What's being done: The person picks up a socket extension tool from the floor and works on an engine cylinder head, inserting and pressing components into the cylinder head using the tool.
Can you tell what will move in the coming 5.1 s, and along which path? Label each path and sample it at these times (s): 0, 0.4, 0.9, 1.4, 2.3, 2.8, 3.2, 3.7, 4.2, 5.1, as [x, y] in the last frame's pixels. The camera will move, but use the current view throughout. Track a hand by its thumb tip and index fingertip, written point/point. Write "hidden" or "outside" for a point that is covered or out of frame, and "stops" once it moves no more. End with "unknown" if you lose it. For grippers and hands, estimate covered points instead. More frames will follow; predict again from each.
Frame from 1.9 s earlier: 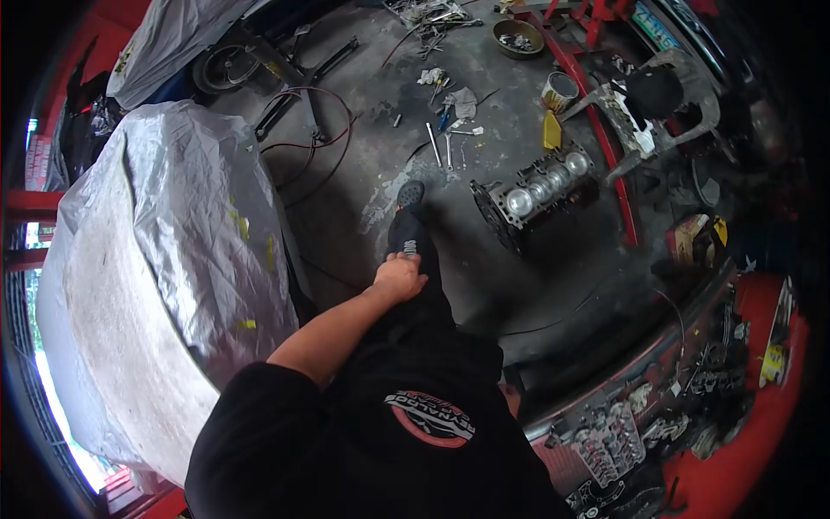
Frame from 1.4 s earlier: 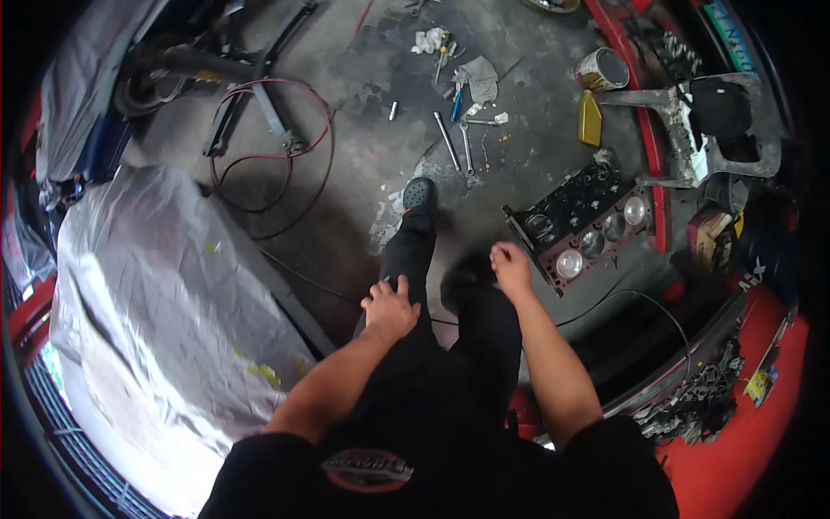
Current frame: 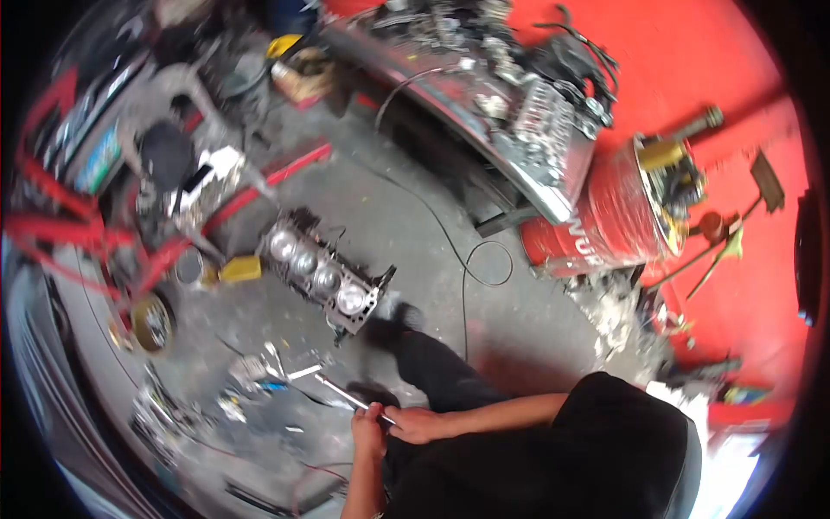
metal socket extension bar: [353, 400] [515, 222] [599, 106] [572, 74] [571, 78] [574, 94] [575, 93] [575, 89] [573, 93] [571, 103]
left hand: [374, 403]/[381, 408] [509, 257]/[497, 248] [587, 116]/[584, 110] [609, 73]/[608, 73] [614, 85]/[610, 85] [621, 90]/[613, 92] stops
right hand: [388, 430]/[393, 421] [525, 240]/[524, 222] [583, 111]/[593, 101] [583, 70]/[585, 71] [597, 84]/[589, 86] stops

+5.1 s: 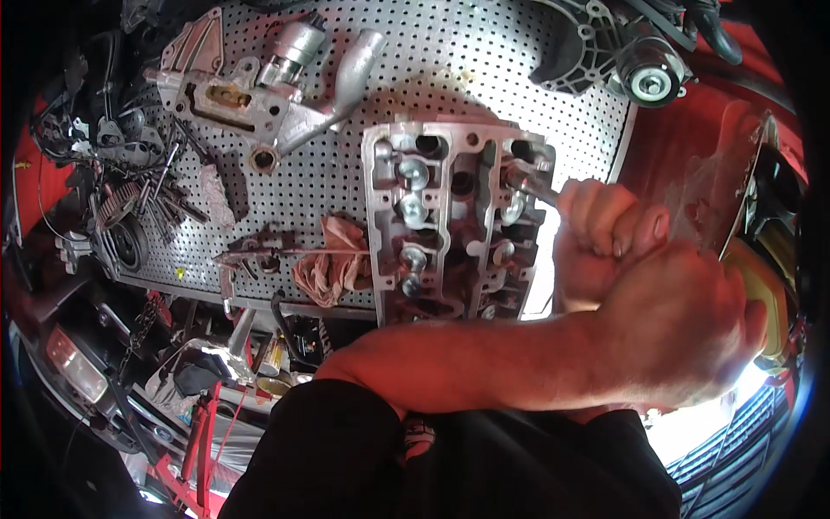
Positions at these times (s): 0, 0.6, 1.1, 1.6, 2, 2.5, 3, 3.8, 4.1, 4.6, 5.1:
metal socket extension bar: [545, 193] [571, 247] [590, 295] [582, 287] [575, 279] [566, 277] [553, 263] [556, 264] [566, 277] [566, 276] [562, 284]
left hand: [727, 326]/[700, 324] [768, 292]/[733, 288] [774, 349]/[732, 326] unknown
right hand: [668, 214]/[622, 256] [618, 168]/[578, 151] [647, 196]/[606, 184] unknown

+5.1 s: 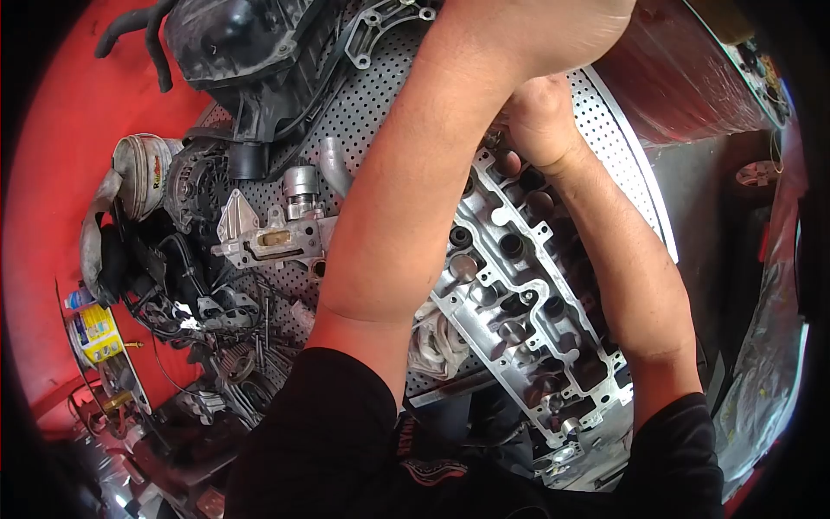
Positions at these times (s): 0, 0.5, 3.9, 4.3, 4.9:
metal socket extension bar: [494, 136] [494, 139] hidden [470, 151] [481, 148]

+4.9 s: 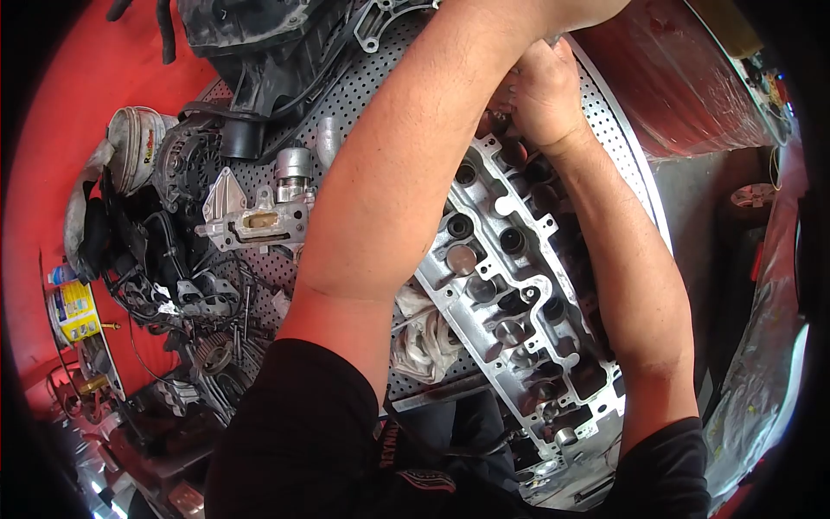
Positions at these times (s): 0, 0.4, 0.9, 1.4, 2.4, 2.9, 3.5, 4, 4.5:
metal socket extension bar: [494, 121] [496, 122] outside [460, 74] [474, 36] [481, 27] [496, 23] [536, 66] [529, 65]
right hand: [502, 27]/[511, 66] [502, 34]/[498, 75] [440, 38]/[446, 35] [405, 51]/[437, 88] [407, 67]/[446, 47] [415, 42]/[452, 33] [417, 28]/[450, 32] [399, 45]/[443, 32] [401, 41]/[433, 24]

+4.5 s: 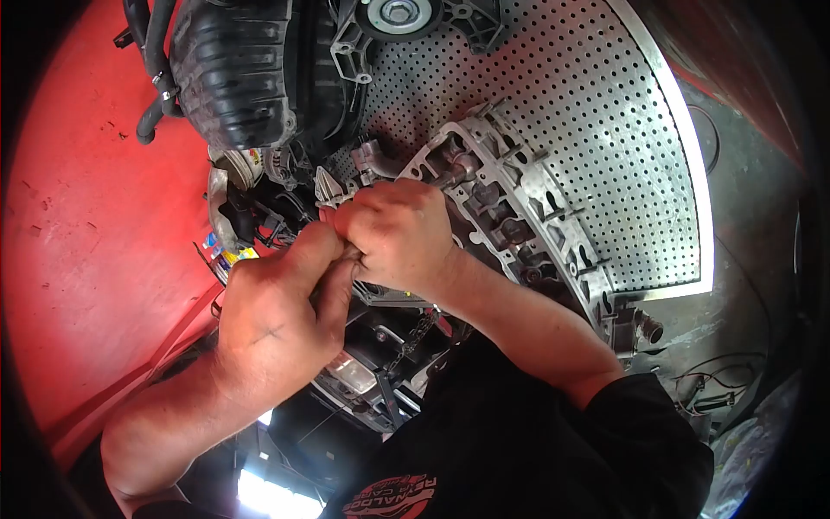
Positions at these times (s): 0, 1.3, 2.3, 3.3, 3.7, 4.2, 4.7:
right hand: [337, 245]/[343, 230] [331, 248]/[341, 233] [331, 254]/[344, 236] [330, 254]/[343, 240] [321, 224]/[358, 235] [330, 256]/[344, 239] [330, 257]/[347, 239]

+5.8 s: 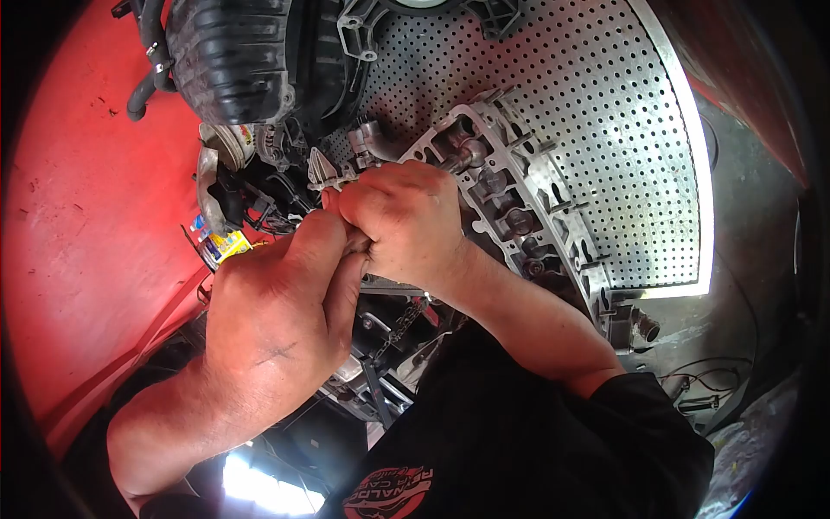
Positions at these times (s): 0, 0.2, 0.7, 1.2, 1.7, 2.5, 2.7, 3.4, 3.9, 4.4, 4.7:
metal socket extension bar: [453, 163] [454, 161] [453, 166] [452, 162] [451, 165] [454, 164] [457, 190] [479, 209] stops
left hand: [344, 253]/[334, 252] [353, 260]/[341, 242] [342, 261]/[328, 260] [346, 252]/[334, 252] [344, 265]/[330, 259] [344, 256]/[330, 256] [349, 309]/[335, 306] [383, 302]/[368, 307] [387, 302]/[375, 308] [386, 306]/[374, 312] [389, 309]/[378, 308]
right hand: [333, 236]/[349, 223] [335, 232]/[350, 219] [329, 242]/[349, 226] [336, 232]/[349, 222] [330, 240]/[350, 226] [335, 233]/[347, 218] [330, 265]/[340, 245] [365, 259]/[397, 263] [362, 273]/[382, 257] [367, 275]/[382, 267] [369, 271]/[382, 261]

